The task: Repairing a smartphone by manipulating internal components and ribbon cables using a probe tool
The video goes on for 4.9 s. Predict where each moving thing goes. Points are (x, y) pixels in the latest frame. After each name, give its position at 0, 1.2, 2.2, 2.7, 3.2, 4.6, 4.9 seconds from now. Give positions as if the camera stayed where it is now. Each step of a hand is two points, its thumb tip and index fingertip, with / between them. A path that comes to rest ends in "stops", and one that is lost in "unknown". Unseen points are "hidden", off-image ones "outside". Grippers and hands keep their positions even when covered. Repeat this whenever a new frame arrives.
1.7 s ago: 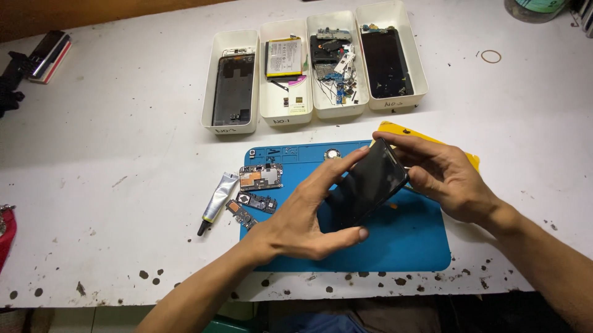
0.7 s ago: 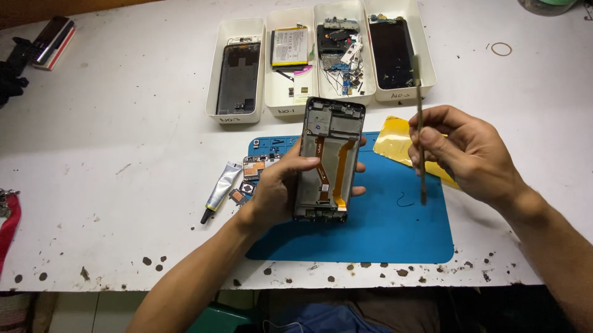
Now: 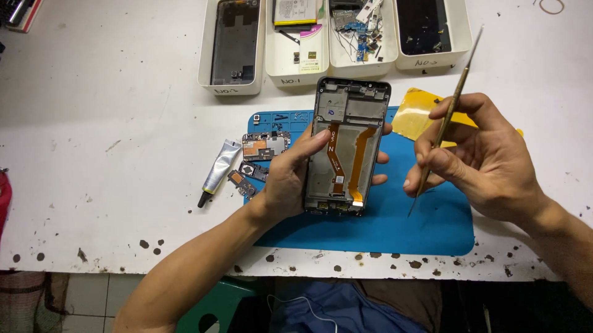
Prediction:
smartphone frame with orange ribbon cables: (347, 147) (348, 153) (356, 162) (364, 199) (370, 199) (371, 207) (370, 208)
brass double-ended probe tool: (447, 120) (452, 166) (454, 154) (470, 111) (480, 93) (389, 127) (386, 127)
left hand: (328, 129)/(370, 112) (324, 118)/(370, 123) (344, 141)/(359, 132) (381, 189)/(398, 171) (364, 204)/(380, 165) (322, 223)/(330, 169) (322, 221)/(332, 167)
right hand: (427, 155)/(430, 119) (387, 193)/(419, 176) (413, 178)/(431, 153) (440, 130)/(445, 107) (460, 103)/(456, 87) (355, 160)/(365, 149) (352, 163)/(362, 153)

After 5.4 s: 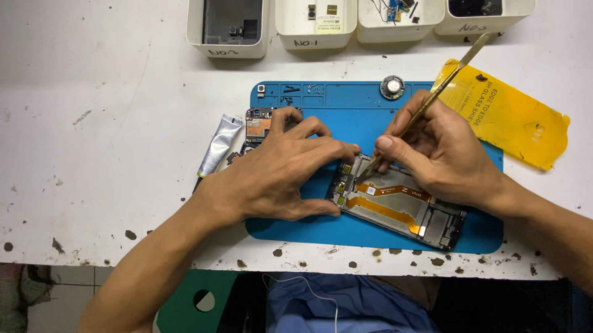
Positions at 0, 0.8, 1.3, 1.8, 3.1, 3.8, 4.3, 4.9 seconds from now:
brass double-ended probe tool: (424, 106) (422, 108) (425, 107) (421, 108) (417, 114) (415, 116) (414, 118) (428, 109)
right hand: (380, 144)/(394, 134) (376, 150)/(391, 138) (381, 145)/(395, 133) (377, 150)/(391, 138) (374, 156)/(387, 143) (376, 156)/(389, 143) (375, 157)/(390, 143) (382, 146)/(397, 134)

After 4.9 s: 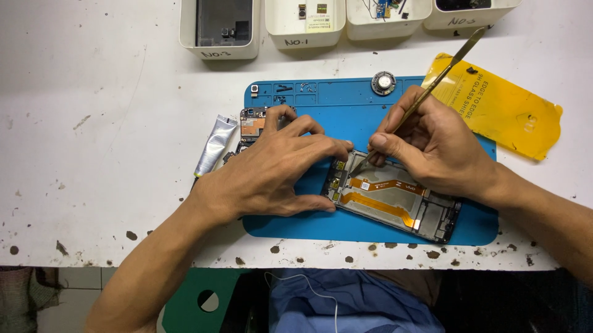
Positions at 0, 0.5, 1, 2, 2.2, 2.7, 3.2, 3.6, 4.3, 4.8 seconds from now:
brass double-ended probe tool: (418, 103) (412, 103) (417, 99) (406, 103) (409, 100) (410, 101) (410, 99) (407, 103) (420, 89) (461, 79)
left hand: (335, 212)/(348, 151) (335, 212)/(347, 151) (335, 212)/(348, 151) (335, 212)/(347, 152) (335, 213)/(348, 153) (336, 213)/(349, 152) (336, 212)/(348, 152) (336, 212)/(348, 153) (336, 212)/(347, 155) (334, 210)/(345, 180)
right hand: (374, 141)/(388, 129) (374, 140)/(387, 128) (375, 136)/(390, 125) (365, 142)/(380, 131) (370, 136)/(385, 125) (373, 137)/(385, 128) (371, 137)/(385, 127) (368, 144)/(380, 133) (385, 125)/(392, 118) (432, 100)/(427, 108)

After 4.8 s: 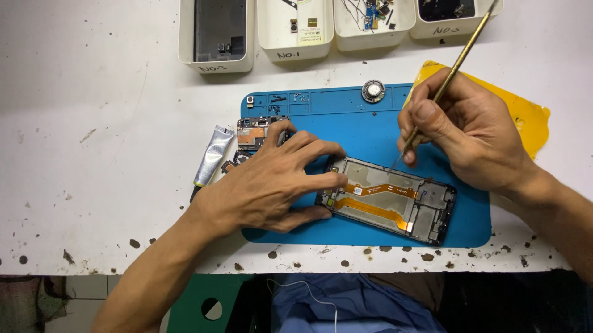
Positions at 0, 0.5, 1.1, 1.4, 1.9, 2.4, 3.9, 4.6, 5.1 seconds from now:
smartphone frame with orange ribbon cables: (386, 200) (384, 196) (385, 185) stops
brass double-ended probe tool: (443, 87) (452, 110) (463, 158) (453, 197) (436, 207) (442, 211) (434, 216) (434, 216) (435, 212)
left hand: (329, 215)/(339, 185) (331, 218)/(336, 165) (337, 220)/(335, 156) (337, 221)/(336, 157) (336, 221)/(334, 160) (330, 215)/(336, 158) (331, 216)/(339, 162) stops
right hand: (416, 107)/(413, 115) (387, 159)/(391, 145) (391, 178)/(381, 166) (375, 200)/(377, 193) (369, 205)/(368, 192) (372, 205)/(378, 199) (372, 209)/(370, 200) stops

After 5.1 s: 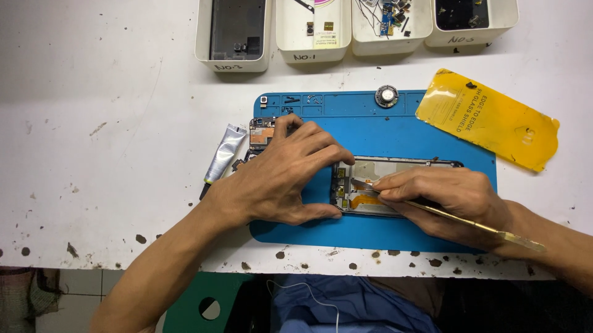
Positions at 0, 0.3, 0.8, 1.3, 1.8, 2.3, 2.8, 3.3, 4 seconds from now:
brass double-ended probe tool: (448, 216) (456, 206) (453, 202) (454, 191) (459, 183) (456, 180) (453, 186) (452, 185) (527, 90)
right hand: (383, 208)/(385, 200) (388, 202)/(394, 196) (386, 200)/(389, 193) (385, 195)/(389, 189) (389, 188)/(394, 184) (389, 191)/(388, 182) (386, 197)/(387, 192) (387, 200)/(387, 191) (482, 104)/(478, 104)

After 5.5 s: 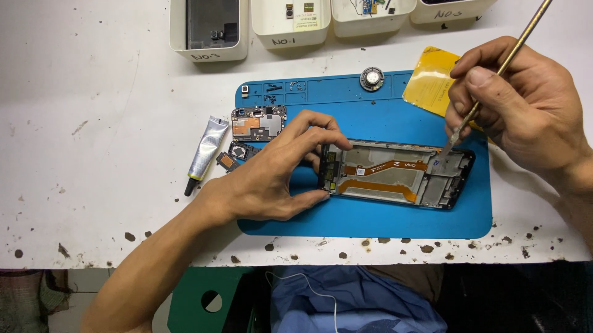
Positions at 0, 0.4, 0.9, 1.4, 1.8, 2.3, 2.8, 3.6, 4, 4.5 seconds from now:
brass double-ended probe tool: (500, 71) (501, 73) (475, 86) (467, 127) (462, 152) (462, 178) (465, 175) (463, 180) stops
left hand: (325, 193)/(349, 148) (329, 194)/(342, 136) (327, 193)/(339, 129) (333, 202)/(343, 138) (334, 202)/(342, 141) (334, 204)/(340, 149) (336, 205)/(340, 155) stops
right hand: (472, 73)/(456, 74) (485, 77)/(451, 70) (431, 116)/(423, 101) (395, 160)/(395, 152) (389, 178)/(392, 165) (386, 193)/(386, 181) (384, 190)/(387, 182) (384, 193)/(387, 185) stops

